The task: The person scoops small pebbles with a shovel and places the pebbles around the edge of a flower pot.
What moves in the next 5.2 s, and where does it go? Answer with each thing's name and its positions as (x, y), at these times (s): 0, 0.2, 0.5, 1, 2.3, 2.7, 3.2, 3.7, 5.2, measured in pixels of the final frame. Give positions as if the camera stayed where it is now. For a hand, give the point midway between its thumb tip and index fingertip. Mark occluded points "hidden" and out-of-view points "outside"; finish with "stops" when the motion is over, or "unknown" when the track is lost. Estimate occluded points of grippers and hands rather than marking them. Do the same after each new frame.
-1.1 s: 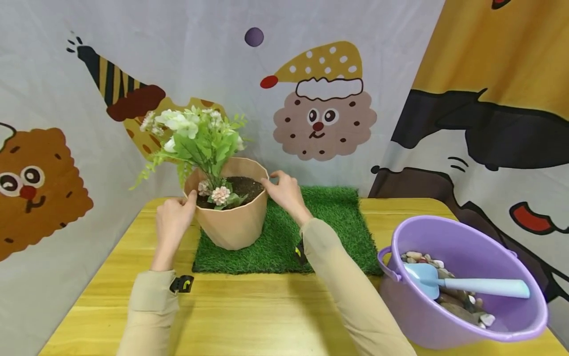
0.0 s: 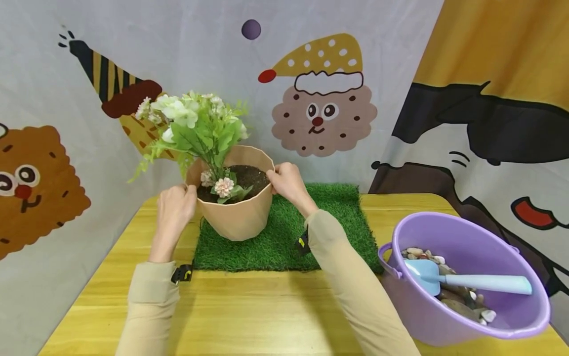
peach flower pot with artificial flowers: (233, 195) (242, 192) (262, 195) (283, 200) stops
left hand: (188, 194) (197, 191) (218, 190) (243, 192) (300, 220) (353, 241) (398, 261) (409, 268) (397, 277)
right hand: (270, 179) (282, 177) (304, 181) (324, 186) (344, 195) (407, 220) (514, 244) (531, 253) (508, 260)

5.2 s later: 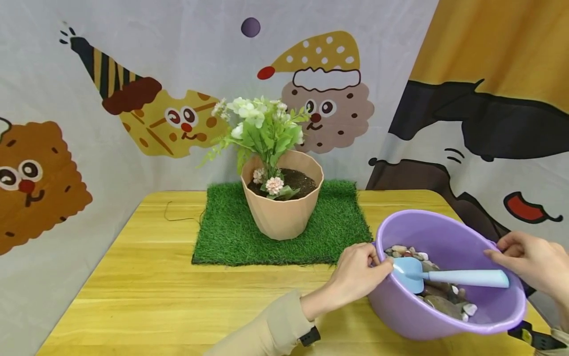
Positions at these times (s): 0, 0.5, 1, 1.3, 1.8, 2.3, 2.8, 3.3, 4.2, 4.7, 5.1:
purple bucket of pebbles: (445, 275) (438, 277) (433, 279) (428, 280) (420, 281) (410, 284) (399, 285) (385, 286) (362, 288) (352, 289) (342, 290)
left hand: (390, 269) (382, 272) (376, 275) (370, 278) (361, 280) (350, 282) (338, 283) (325, 284) (300, 284) (288, 285) (280, 285)
right hand: (498, 253) (493, 255) (484, 256) (478, 255) (467, 255) (456, 257) (446, 258) (433, 256) (413, 259) (404, 259) (396, 258)

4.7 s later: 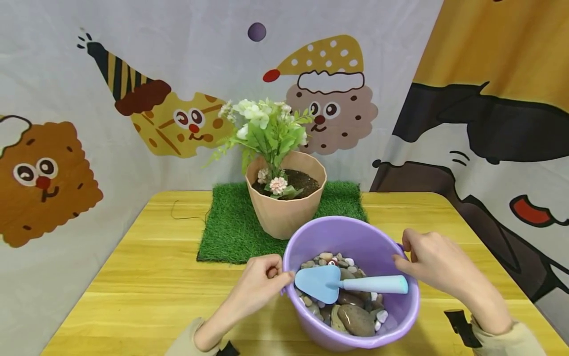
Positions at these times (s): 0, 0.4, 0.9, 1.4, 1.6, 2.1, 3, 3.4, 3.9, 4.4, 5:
purple bucket of pebbles: (350, 284) (341, 284) (332, 283) (324, 284) (322, 284) (315, 284) (305, 283) stops
light blue shovel: (349, 284) (349, 284) (349, 284) (349, 284) (349, 284) (349, 284) (349, 284) (349, 284) (296, 285) (309, 272) (339, 248)
left hand: (290, 281) (282, 281) (272, 281) (264, 281) (261, 280) (253, 280) (242, 277) (243, 273) (249, 254) stops
right hand: (405, 259) (397, 258) (388, 257) (382, 258) (378, 258) (371, 258) (364, 261) (362, 261) (318, 285) (332, 270) (364, 244)

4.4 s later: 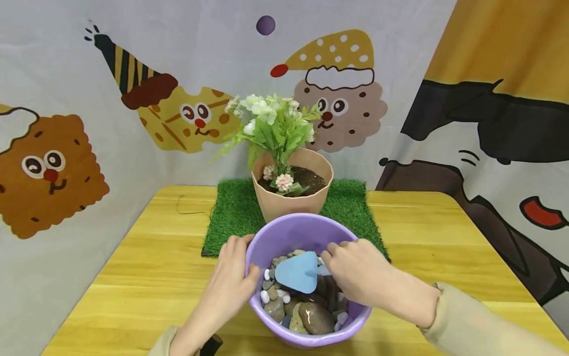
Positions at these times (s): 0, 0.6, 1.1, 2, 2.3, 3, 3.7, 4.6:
light blue shovel: (319, 271) (351, 248) (342, 255) (329, 259) (330, 258) (328, 256) (306, 274) (314, 266)
reddish-brown and gray oval stone: hidden (313, 279) (313, 279) (313, 280) (312, 280) (308, 279) (274, 302) (282, 286)
right hand: (338, 269) (372, 243) (359, 248) (342, 253) (345, 252) (344, 249) (324, 268) (334, 261)

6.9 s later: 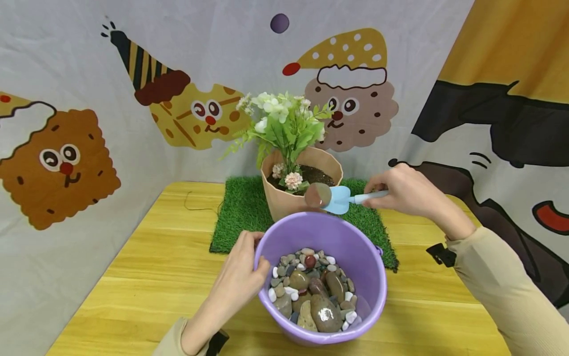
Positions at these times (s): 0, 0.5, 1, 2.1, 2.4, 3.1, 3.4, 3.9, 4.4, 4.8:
light blue shovel: (349, 200) (348, 189) (343, 178) (331, 172) (328, 174) (323, 181) (323, 182) (343, 174) (357, 203) (358, 244)
reddish-brown and gray oval stone: (317, 196) (318, 183) (315, 170) (311, 167) (311, 168) (308, 172) stops
right hand: (367, 203) (364, 192) (354, 181) (343, 174) (339, 175) (334, 178) (336, 179) (354, 178) (379, 206) (379, 243)

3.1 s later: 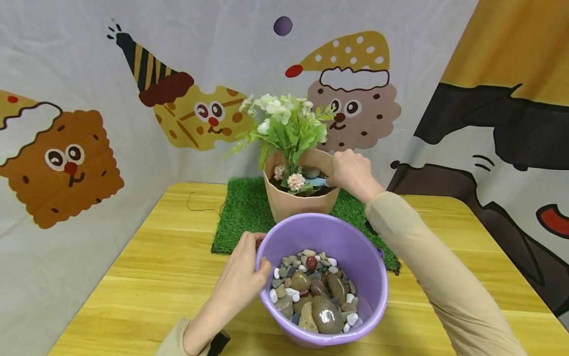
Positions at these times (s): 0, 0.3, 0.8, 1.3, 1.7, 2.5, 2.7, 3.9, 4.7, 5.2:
light blue shovel: (325, 182) (325, 183) (345, 175) (360, 205) (360, 245) (355, 267) (354, 267) (347, 275) (324, 290) (322, 285)
large glossy brown stone: (326, 315) (326, 315) (326, 315) (326, 315) (326, 315) (326, 315) (326, 315) (321, 316) (301, 316) (293, 309)
right hand: (336, 179) (338, 181) (356, 179) (381, 207) (381, 245) (368, 256) (367, 254) (361, 262) (341, 278) (339, 276)

